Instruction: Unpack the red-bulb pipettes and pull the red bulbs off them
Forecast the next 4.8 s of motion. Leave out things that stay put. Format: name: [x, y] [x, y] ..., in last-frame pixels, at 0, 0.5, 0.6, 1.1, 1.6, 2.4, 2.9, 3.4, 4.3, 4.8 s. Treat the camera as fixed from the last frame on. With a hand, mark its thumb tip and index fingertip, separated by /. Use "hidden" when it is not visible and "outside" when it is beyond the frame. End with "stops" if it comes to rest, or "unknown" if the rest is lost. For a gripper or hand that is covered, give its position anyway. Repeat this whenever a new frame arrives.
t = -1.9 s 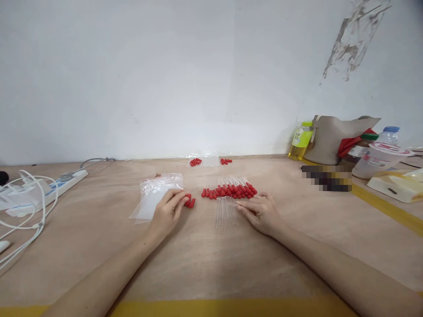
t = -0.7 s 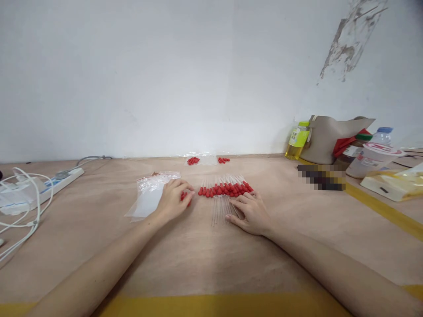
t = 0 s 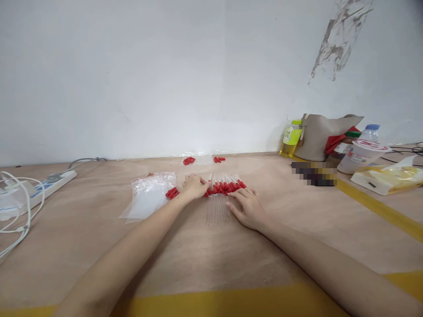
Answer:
red rubber bulb: hidden [206, 211] [206, 212] [205, 217] [194, 217] [172, 189] hidden hidden hidden hidden
red rubber bulb: hidden hidden hidden hidden hidden [196, 192] [196, 192] [201, 190] [203, 211] [200, 221]
clear glass pipette tube: hidden hidden hidden hidden hidden hidden hidden hidden [217, 211] [211, 220]
left hand: [211, 183]/[206, 188] [200, 213]/[201, 214] [201, 214]/[203, 214] [205, 218]/[207, 217] [192, 217]/[196, 218] [175, 190]/[174, 189] [187, 192]/[186, 192] [204, 191]/[202, 191] [201, 216]/[206, 209] [202, 223]/[200, 222]
right hand: [229, 203]/[228, 196] [224, 215]/[220, 207] [223, 214]/[218, 209] [219, 216]/[216, 215] [228, 214]/[226, 217] [219, 211]/[219, 204] [216, 223]/[217, 207] [224, 215]/[225, 202] [221, 211]/[218, 210] [220, 220]/[219, 222]

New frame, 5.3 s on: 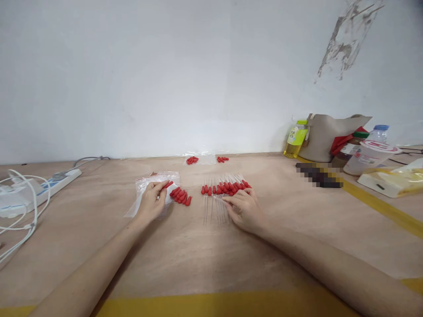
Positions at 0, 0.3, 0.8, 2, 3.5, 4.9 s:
clear glass pipette tube: [221, 200] [210, 198] hidden hidden hidden hidden
red rubber bulb: hidden hidden hidden [198, 204] [166, 184] hidden
clear glass pipette tube: hidden hidden hidden [214, 200] [228, 200] hidden
left hand: [166, 187]/[170, 181] [169, 189]/[170, 187] [169, 188]/[170, 185] [195, 205]/[193, 208] [162, 188]/[167, 180] [203, 186]/[196, 190]
right hand: [227, 203]/[221, 201] [213, 201]/[214, 203] [198, 221]/[209, 210] [232, 208]/[232, 187] [237, 203]/[230, 200] [236, 197]/[238, 203]

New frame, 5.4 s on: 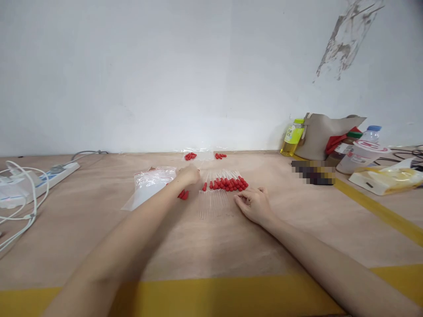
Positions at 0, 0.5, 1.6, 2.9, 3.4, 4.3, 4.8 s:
red rubber bulb: hidden [201, 204] [204, 217] [166, 184] hidden hidden hidden
clear glass pipette tube: hidden [214, 205] [214, 217] hidden hidden hidden hidden
red rubber bulb: [205, 187] [205, 187] [205, 187] [205, 187] [205, 188] [196, 198] [200, 206]
clear glass pipette tube: hidden hidden hidden hidden hidden [213, 194] [216, 206]
left hand: [199, 172]/[196, 174] [200, 205]/[200, 205] [201, 214]/[203, 218] [164, 177]/[164, 176] [207, 184]/[200, 189] [195, 199]/[196, 196] [201, 209]/[202, 206]
right hand: [238, 196]/[237, 199] [220, 213]/[215, 197] [223, 216]/[219, 218] [228, 205]/[229, 201] [238, 206]/[232, 203] [235, 200]/[227, 197] [227, 207]/[223, 203]

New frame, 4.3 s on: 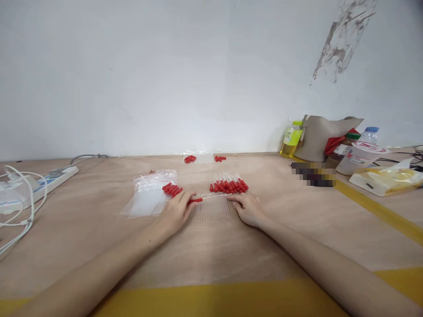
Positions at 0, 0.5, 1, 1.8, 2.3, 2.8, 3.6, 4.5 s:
red rubber bulb: [196, 201] [200, 209] [206, 227] [182, 192] [180, 188] [219, 201] hidden hidden
clear glass pipette tube: [213, 196] [216, 209] [217, 226] [229, 197] hidden hidden hidden hidden
red rubber bulb: hidden hidden hidden hidden hidden hidden [214, 184] [210, 211]
left hand: [195, 202]/[196, 198] [202, 212]/[202, 209] [201, 225]/[200, 229] [176, 196]/[182, 190] [175, 195]/[179, 183] [216, 202]/[216, 192] [221, 184]/[218, 182] [204, 215]/[210, 209]
right hand: [236, 202]/[228, 199] [227, 209]/[224, 205] [224, 226]/[224, 229] [238, 200]/[232, 199] [225, 207]/[226, 203] [232, 207]/[227, 196] [243, 197]/[245, 201] [227, 213]/[223, 208]

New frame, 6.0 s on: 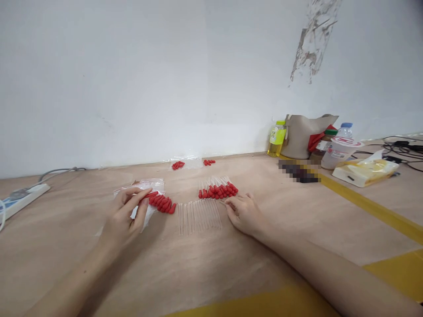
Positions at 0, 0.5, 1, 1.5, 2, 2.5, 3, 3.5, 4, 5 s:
red rubber bulb: [151, 195] [159, 198] [158, 204] [206, 217] [238, 198] [237, 203] stops
red rubber bulb: hidden hidden hidden hidden hidden [208, 190] [190, 217] [194, 227] [165, 208] [143, 196]
clear glass pipette tube: hidden hidden hidden hidden hidden hidden [207, 214] [205, 226] [216, 207] hidden
left hand: [147, 201]/[154, 192] [156, 207]/[156, 193] [163, 212]/[163, 200] [212, 220]/[210, 212] [219, 195]/[214, 189] [213, 188]/[211, 187] [182, 224]/[186, 223] [194, 229]/[197, 224] [161, 213]/[168, 208] [148, 194]/[147, 192]
right hand: [230, 206]/[225, 207] [215, 221]/[217, 214] [215, 227]/[217, 210] [218, 224]/[211, 221] [240, 198]/[242, 196] [239, 196]/[240, 198] [224, 207]/[221, 194] [209, 226]/[207, 226] [227, 209]/[223, 210] [215, 224]/[218, 214]

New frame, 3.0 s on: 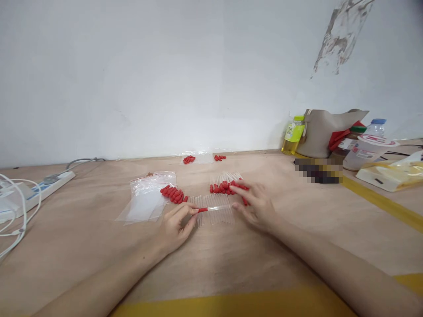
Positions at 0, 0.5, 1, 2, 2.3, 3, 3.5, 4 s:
red rubber bulb: [202, 210] [206, 219] [178, 199] [157, 187] hidden hidden hidden hidden
clear glass pipette tube: [219, 208] [216, 219] [227, 201] hidden hidden hidden hidden hidden
red rubber bulb: hidden hidden hidden hidden hidden [210, 185] [202, 214] [205, 226]
clear glass pipette tube: hidden hidden hidden hidden hidden hidden [218, 213] [215, 225]
left hand: [194, 215]/[198, 215] [206, 221]/[208, 217] [174, 204]/[180, 199] [161, 185]/[160, 183] [167, 185]/[166, 183] [214, 187]/[208, 189] [199, 218]/[197, 216] [205, 225]/[203, 224]
right hand: [237, 202]/[233, 189] [221, 219]/[218, 220] [239, 204]/[234, 205] [226, 218]/[229, 208] [236, 204]/[236, 199] [250, 189]/[250, 193] [227, 217]/[222, 207] [223, 224]/[221, 226]

